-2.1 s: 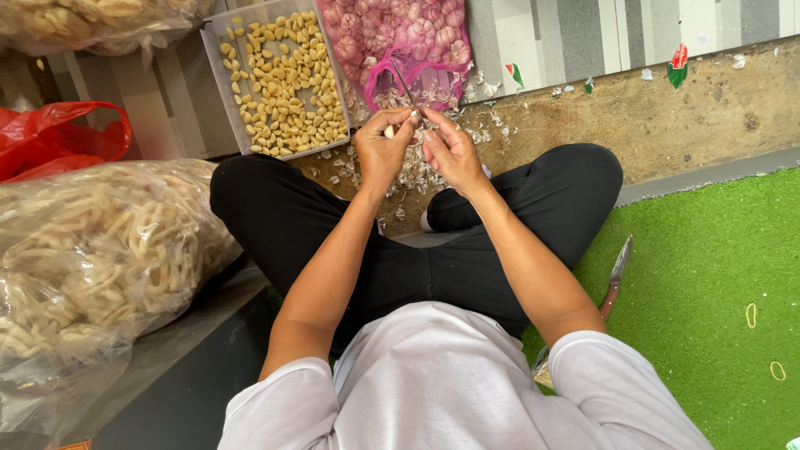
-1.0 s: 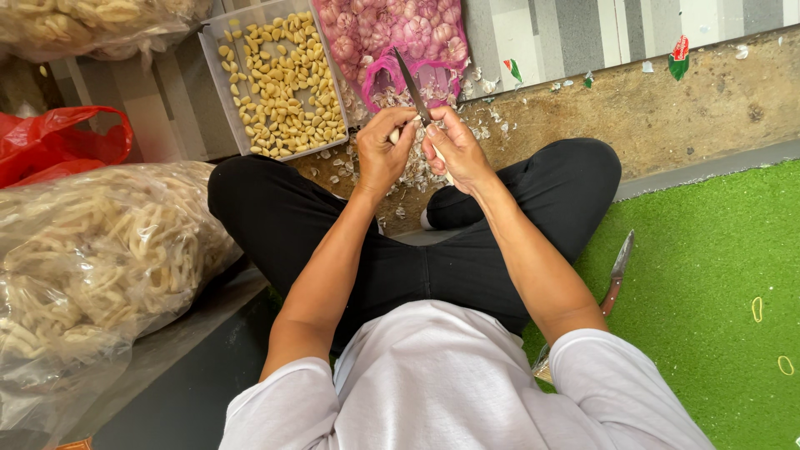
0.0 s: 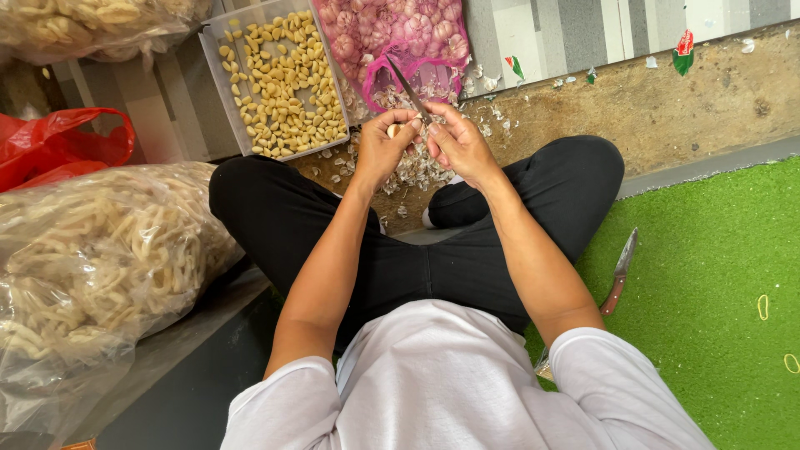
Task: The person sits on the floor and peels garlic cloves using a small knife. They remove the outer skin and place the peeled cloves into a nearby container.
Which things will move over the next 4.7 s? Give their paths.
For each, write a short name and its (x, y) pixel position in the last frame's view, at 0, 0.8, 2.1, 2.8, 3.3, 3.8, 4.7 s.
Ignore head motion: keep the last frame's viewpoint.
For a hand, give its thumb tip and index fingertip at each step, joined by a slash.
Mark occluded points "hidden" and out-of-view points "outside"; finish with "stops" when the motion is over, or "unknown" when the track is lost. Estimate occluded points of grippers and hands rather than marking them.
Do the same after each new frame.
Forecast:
garlic clove: (416, 120) (412, 119) (414, 122) (409, 117) (329, 90) hidden hidden
garlic clove: hidden hidden hidden hidden hidden (391, 104) (408, 114)
handful of garlic cloves: (392, 130) (384, 128) (386, 130) (385, 130) (342, 114) (366, 118) (397, 138)
left hand: (415, 121)/(419, 119) (410, 119)/(409, 115) (414, 123)/(413, 119) (410, 121)/(414, 113) (332, 93)/(314, 81) (389, 109)/(385, 95) (401, 116)/(407, 108)

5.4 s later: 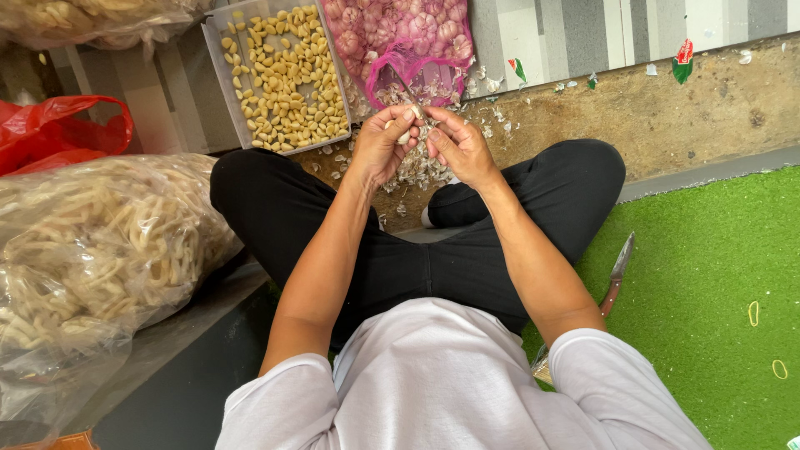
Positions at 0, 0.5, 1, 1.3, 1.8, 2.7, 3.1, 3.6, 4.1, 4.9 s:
handful of garlic cloves: (402, 138) (388, 126) (391, 127) (391, 129) (392, 129) (391, 126) (389, 127) stops

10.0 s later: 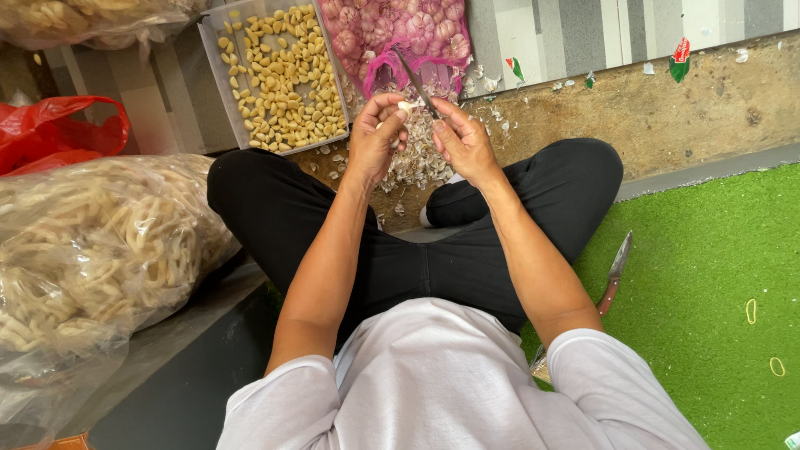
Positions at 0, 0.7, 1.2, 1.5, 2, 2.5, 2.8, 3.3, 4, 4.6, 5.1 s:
small white-handled knife: (431, 106) (422, 112) (419, 115) (422, 113) (439, 105) (432, 110) (427, 115) (410, 128) (416, 117) (420, 115) (422, 115)
garlic clove: (406, 106) (408, 110) (406, 109) (409, 108) (348, 83) hidden hidden hidden hidden hidden hidden
garlic clove: hidden hidden hidden hidden hidden (375, 107) (383, 111) (400, 117) (406, 115) (413, 116) (420, 119)
handful of garlic cloves: (381, 125) (379, 126) (379, 126) (379, 126) (359, 122) (360, 112) (365, 114) (374, 118) (386, 124) (388, 127) (393, 132)
left hand: (403, 112)/(401, 101) (407, 115)/(402, 106) (407, 115)/(402, 105) (406, 115)/(402, 104) (344, 90)/(343, 87) (377, 106)/(374, 89) (381, 100)/(385, 97) (394, 103)/(411, 102) (410, 112)/(413, 103) (414, 116)/(414, 110) (419, 120)/(418, 110)
right hand: (434, 126)/(428, 102) (427, 134)/(421, 106) (427, 136)/(421, 105) (429, 132)/(423, 104) (443, 126)/(442, 100) (437, 127)/(435, 117) (433, 131)/(424, 119) (419, 144)/(408, 121) (423, 137)/(421, 102) (423, 136)/(420, 109) (425, 132)/(423, 120)

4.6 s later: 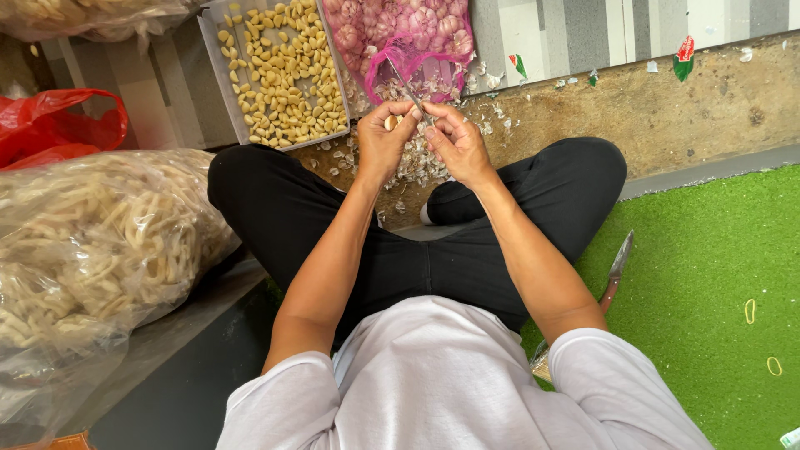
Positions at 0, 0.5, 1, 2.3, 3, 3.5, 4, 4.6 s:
right hand: (426, 133)/(423, 105) (428, 128)/(426, 116) (432, 124)/(432, 122) (431, 135)/(424, 112) stops

